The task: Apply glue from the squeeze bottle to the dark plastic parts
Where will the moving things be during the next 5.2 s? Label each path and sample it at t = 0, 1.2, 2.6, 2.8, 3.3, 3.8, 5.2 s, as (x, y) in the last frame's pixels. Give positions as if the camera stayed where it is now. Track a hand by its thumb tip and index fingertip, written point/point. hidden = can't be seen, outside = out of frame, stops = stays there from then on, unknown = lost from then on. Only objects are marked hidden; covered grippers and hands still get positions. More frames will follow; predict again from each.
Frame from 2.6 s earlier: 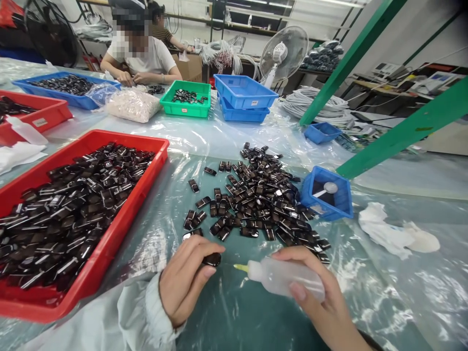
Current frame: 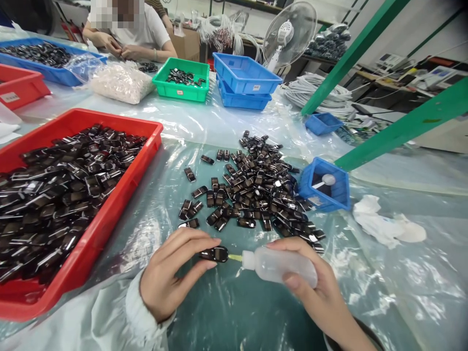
translucent glue squeeze bottle: (279, 265) (273, 240) (253, 238) (253, 238) (253, 238) (253, 238) (262, 238)
dark glossy plastic part: (214, 254) (194, 229) (196, 234) (198, 237) (204, 253) (210, 274) hidden
left hand: (210, 257)/(220, 243) (195, 235)/(200, 222) (196, 237)/(203, 225) (197, 242)/(204, 229) (199, 256)/(210, 243) (199, 274)/(217, 262) (199, 227)/(203, 216)
right hand: (284, 269)/(269, 250) (273, 246)/(262, 229) (210, 244)/(202, 252) (211, 248)/(206, 255) (220, 256)/(224, 254) (217, 281)/(217, 257) (253, 241)/(257, 224)

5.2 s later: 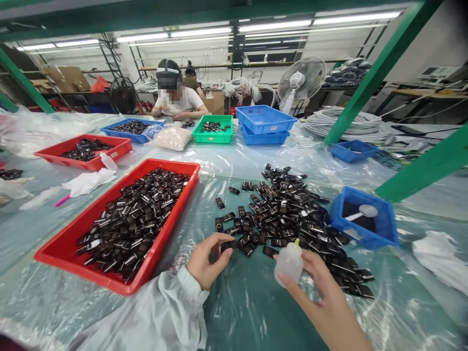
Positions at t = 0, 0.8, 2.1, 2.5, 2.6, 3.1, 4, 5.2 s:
translucent glue squeeze bottle: (289, 264) (285, 269) hidden hidden hidden (295, 284) (287, 279) (286, 274)
dark glossy plastic part: (224, 248) (233, 254) (221, 271) (229, 255) (226, 252) (231, 263) (237, 280) (243, 272)
left hand: (230, 249)/(233, 240) (236, 250)/(231, 248) (234, 266)/(221, 280) (229, 250)/(234, 262) (228, 251)/(235, 257) (237, 268)/(239, 257) (247, 287)/(248, 274) (234, 273)/(253, 267)
right hand: (281, 268)/(285, 252) (281, 278)/(280, 257) unknown

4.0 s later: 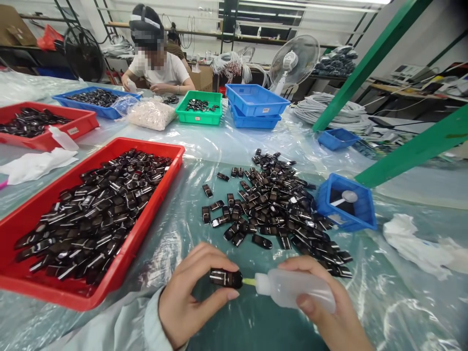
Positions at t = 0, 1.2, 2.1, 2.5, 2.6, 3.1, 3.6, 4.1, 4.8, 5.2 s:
translucent glue squeeze bottle: (295, 290) (293, 282) (294, 280) (293, 279) (294, 278) (271, 260) (259, 256) stops
dark glossy plastic part: (226, 279) (233, 267) (231, 271) (230, 271) (226, 263) (198, 227) (205, 232) (220, 254) (224, 275) (171, 237)
left hand: (238, 286)/(239, 271) (223, 269)/(244, 262) (226, 273)/(240, 264) (224, 272)/(238, 262) (221, 267)/(233, 256) (199, 228)/(204, 220) (207, 236)/(211, 225) (216, 259)/(226, 245) (219, 276)/(235, 265) (162, 249)/(168, 221)
right hand: (301, 290)/(281, 272) (291, 283)/(282, 268) (294, 281)/(281, 270) (295, 281)/(281, 269) (296, 279)/(283, 266) (272, 259)/(270, 244) (227, 274)/(220, 262) (242, 266)/(238, 268) (238, 270)/(241, 272) (269, 289)/(267, 286)

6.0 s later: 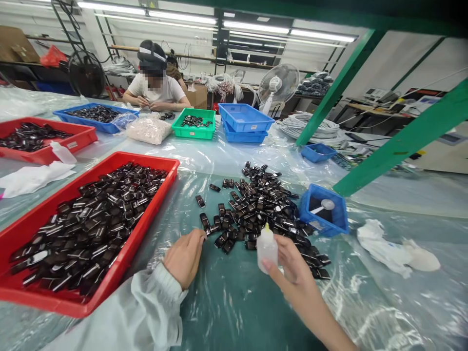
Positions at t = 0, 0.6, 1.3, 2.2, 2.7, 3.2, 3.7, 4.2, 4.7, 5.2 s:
translucent glue squeeze bottle: (267, 250) (275, 261) (273, 282) (268, 285) (268, 287) (268, 286) (270, 280) (272, 280) (272, 282) (271, 266)
dark glossy plastic part: (203, 235) (206, 247) (212, 269) (216, 281) (216, 284) (216, 284) (221, 270) (216, 270) (218, 274) (198, 245)
left hand: (201, 238)/(206, 244) (215, 262)/(213, 275) (216, 274)/(226, 262) (221, 287)/(230, 271) (221, 289)/(230, 274) (223, 291)/(230, 273) (210, 275)/(227, 260) (213, 274)/(225, 261) (212, 276)/(226, 264) (196, 251)/(206, 238)
right hand: (264, 255)/(263, 240) (274, 261)/(270, 245) (278, 275)/(269, 270) (273, 283)/(261, 273) (272, 279)/(261, 277) (273, 280)/(262, 275) (272, 278)/(264, 268) (274, 274)/(266, 269) (275, 275)/(265, 270) (275, 264)/(262, 248)

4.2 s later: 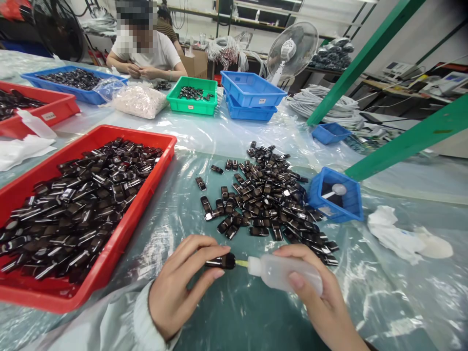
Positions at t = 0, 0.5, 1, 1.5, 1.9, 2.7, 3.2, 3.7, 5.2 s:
translucent glue squeeze bottle: (285, 274) (285, 276) (282, 257) (258, 244) (258, 244) (258, 244) (258, 244) (258, 244) (269, 260)
dark glossy plastic part: (221, 261) (222, 265) (200, 233) (200, 232) (209, 246) (220, 269) (221, 279) hidden hidden
dark glossy plastic part: (213, 214) (213, 214) (213, 214) (213, 214) (213, 214) (213, 214) (213, 214) (213, 214) (204, 258)
left hand: (216, 264)/(230, 251) (215, 266)/(231, 254) (197, 239)/(208, 225) (198, 236)/(207, 224) (204, 250)/(215, 235) (209, 268)/(227, 256) (212, 284)/(231, 267) unknown
right hand: (288, 266)/(276, 259) (289, 268)/(275, 260) (288, 254)/(271, 235) (264, 265)/(270, 256) (220, 254)/(209, 255) (232, 270)/(236, 270) (230, 276)/(232, 274) (283, 258)/(291, 237) (265, 261)/(256, 239)

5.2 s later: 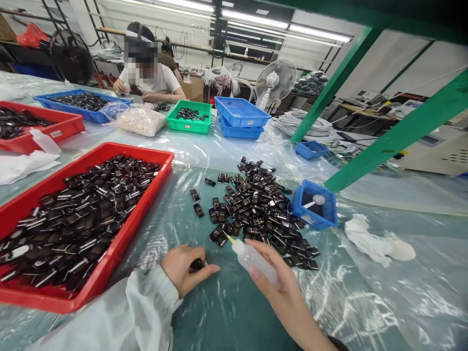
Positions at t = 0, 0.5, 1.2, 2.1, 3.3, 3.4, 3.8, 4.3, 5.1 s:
translucent glue squeeze bottle: (254, 262) (258, 273) (261, 278) (265, 276) (264, 272) (265, 271) (266, 271) (266, 272) (248, 248)
dark glossy plastic part: (197, 264) (199, 248) (207, 263) (209, 273) (209, 262) (209, 263) (211, 266) (212, 269) (193, 234)
left hand: (218, 263)/(198, 270) (199, 250)/(209, 247) (203, 267)/(215, 257) (209, 277)/(219, 266) (204, 266)/(218, 259) (206, 266)/(216, 256) (206, 270)/(218, 260) (205, 270)/(219, 261) (189, 236)/(197, 230)
right hand: (250, 263)/(244, 244) (259, 272)/(254, 260) (260, 275)/(256, 261) (266, 267)/(260, 267) (264, 267)/(261, 259) (265, 267)/(261, 259) (266, 266)/(260, 261) (266, 266)/(260, 266) (246, 254)/(251, 243)

